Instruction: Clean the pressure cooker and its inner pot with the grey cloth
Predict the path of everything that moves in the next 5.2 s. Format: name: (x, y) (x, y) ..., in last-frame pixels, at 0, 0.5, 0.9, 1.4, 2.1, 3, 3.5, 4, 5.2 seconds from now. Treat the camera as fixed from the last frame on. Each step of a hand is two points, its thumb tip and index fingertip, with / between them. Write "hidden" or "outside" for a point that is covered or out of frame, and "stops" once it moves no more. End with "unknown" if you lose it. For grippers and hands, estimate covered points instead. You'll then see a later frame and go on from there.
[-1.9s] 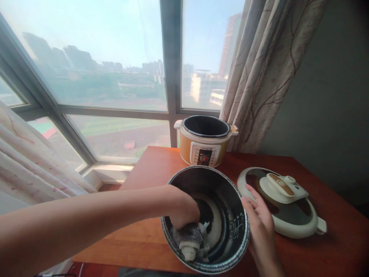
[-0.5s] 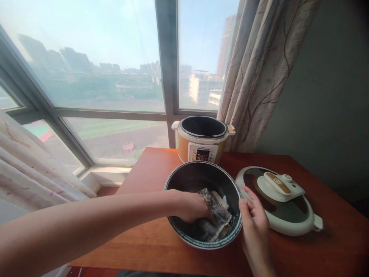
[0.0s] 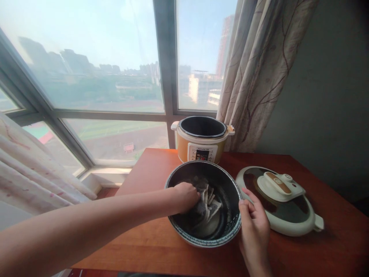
gold inner pot with black interior: (205, 204) (204, 205) (203, 202) (206, 203) (205, 204) (205, 202) (206, 197) (205, 200) (201, 197)
grey cloth: (205, 202) (214, 210) (224, 200) (200, 224) (210, 180) (220, 206) (213, 195) (191, 203) hidden
left hand: (189, 209)/(193, 201) (218, 201)/(218, 197) (225, 202)/(228, 192) (183, 215)/(188, 222) (199, 179)/(194, 186) (229, 200)/(225, 191) (205, 187)/(207, 181) (191, 192)/(194, 193) (241, 258)/(225, 240)
right hand: (241, 198)/(243, 189) (241, 198)/(242, 190) (241, 200)/(242, 190) (240, 190)/(243, 180) (236, 189)/(235, 179) (239, 188)/(239, 181) stops

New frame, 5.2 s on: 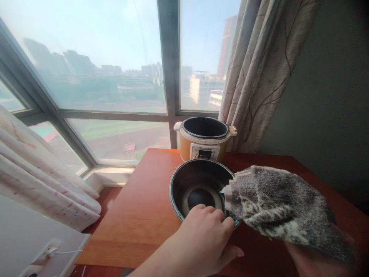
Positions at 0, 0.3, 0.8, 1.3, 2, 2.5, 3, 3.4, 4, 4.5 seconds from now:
gold inner pot with black interior: (205, 196) (206, 197) (190, 186) (195, 188) (198, 191) (195, 190) (194, 193) (187, 191) (184, 187) (180, 187)
grey cloth: hidden hidden hidden (270, 191) (206, 186) (206, 192) (189, 161) (187, 166) (200, 190) (201, 184)
left hand: (245, 256)/(228, 238) (210, 239)/(213, 240) (189, 204)/(188, 219) (182, 203)/(184, 216) (196, 210)/(201, 215) (197, 212)/(202, 215) (198, 222)/(205, 214) (195, 213)/(199, 209) (195, 210)/(196, 200) (197, 217)/(205, 207)

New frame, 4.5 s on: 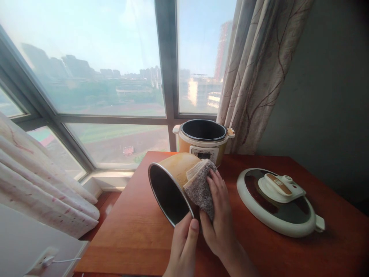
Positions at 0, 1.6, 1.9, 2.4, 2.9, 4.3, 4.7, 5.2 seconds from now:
gold inner pot with black interior: (180, 190) (177, 190) (176, 183) (180, 192) (180, 194) (177, 187) (176, 182) (178, 191)
grey cloth: (201, 187) (209, 196) (201, 201) (194, 178) (186, 167) (186, 182) (193, 195) (195, 161)
left hand: (198, 220)/(205, 210) (179, 209)/(185, 210) (181, 196)/(188, 192) (182, 212)/(187, 212) (179, 207)/(184, 203) (174, 183)/(182, 180) (183, 182)/(184, 175) (195, 203)/(196, 188)
right hand: (203, 206)/(206, 178) (207, 204)/(205, 189) (189, 236)/(186, 207) (185, 192)/(176, 169) (176, 180)/(170, 157) (186, 214)/(183, 184) (186, 217)/(197, 192) (193, 168)/(195, 151)

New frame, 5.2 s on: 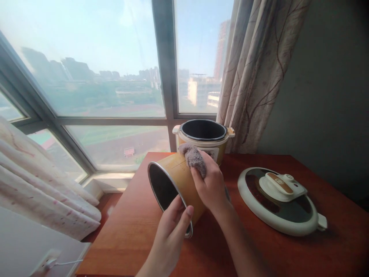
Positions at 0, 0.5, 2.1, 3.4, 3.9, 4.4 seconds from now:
gold inner pot with black interior: (179, 192) (178, 191) (184, 196) (174, 180) (181, 191) hidden
grey cloth: (195, 162) (194, 162) (189, 167) (189, 193) (192, 172) (187, 163)
left hand: (196, 204)/(197, 189) (198, 238)/(203, 226) (173, 222)/(180, 214) (175, 202)/(179, 199) (179, 219)/(186, 215) unknown
right hand: (194, 169)/(194, 151) (191, 169)/(195, 149) (189, 183)/(184, 160) (181, 221)/(183, 192) (181, 185)/(176, 164) (179, 176)/(176, 156)

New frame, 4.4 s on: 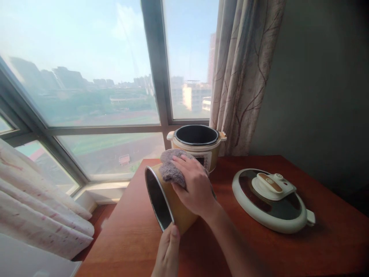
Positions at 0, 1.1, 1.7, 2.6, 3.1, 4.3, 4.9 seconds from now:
gold inner pot with black interior: hidden (183, 209) (178, 198) (176, 190) (173, 187) (183, 202) (176, 193)
grey cloth: (179, 168) (199, 180) (192, 174) (187, 177) (186, 182) (203, 181) (195, 181)
right hand: (172, 182)/(169, 163) (187, 164)/(182, 160) (189, 178)/(185, 160) (179, 195)/(177, 171) (177, 207)/(175, 181) (190, 161)/(186, 160) (193, 195)/(196, 173)

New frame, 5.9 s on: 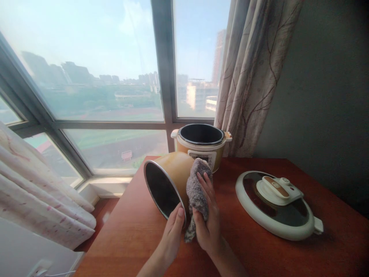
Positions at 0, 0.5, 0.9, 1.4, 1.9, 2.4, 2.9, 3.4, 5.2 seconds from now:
gold inner pot with black interior: (174, 189) (172, 184) (176, 186) (177, 193) (181, 197) (173, 184) (172, 184) (169, 181) hidden
grey cloth: (198, 194) (188, 192) (192, 200) (193, 183) (206, 182) (189, 193) (191, 190) (189, 182) (192, 192)
left hand: (182, 207)/(189, 201) (174, 201)/(180, 200) (171, 192)/(179, 189) (170, 208)/(177, 203) (170, 222)/(177, 215) (167, 179)/(176, 175) (176, 213)/(181, 203) (177, 202)/(185, 198) unknown
right hand: (196, 208)/(197, 183) (180, 220)/(179, 193) (182, 229)/(182, 200) (186, 183)/(180, 161) (197, 161)/(190, 162) (179, 222)/(179, 194) (184, 214)/(187, 188) (181, 204)/(182, 182) (181, 220)/(179, 193)

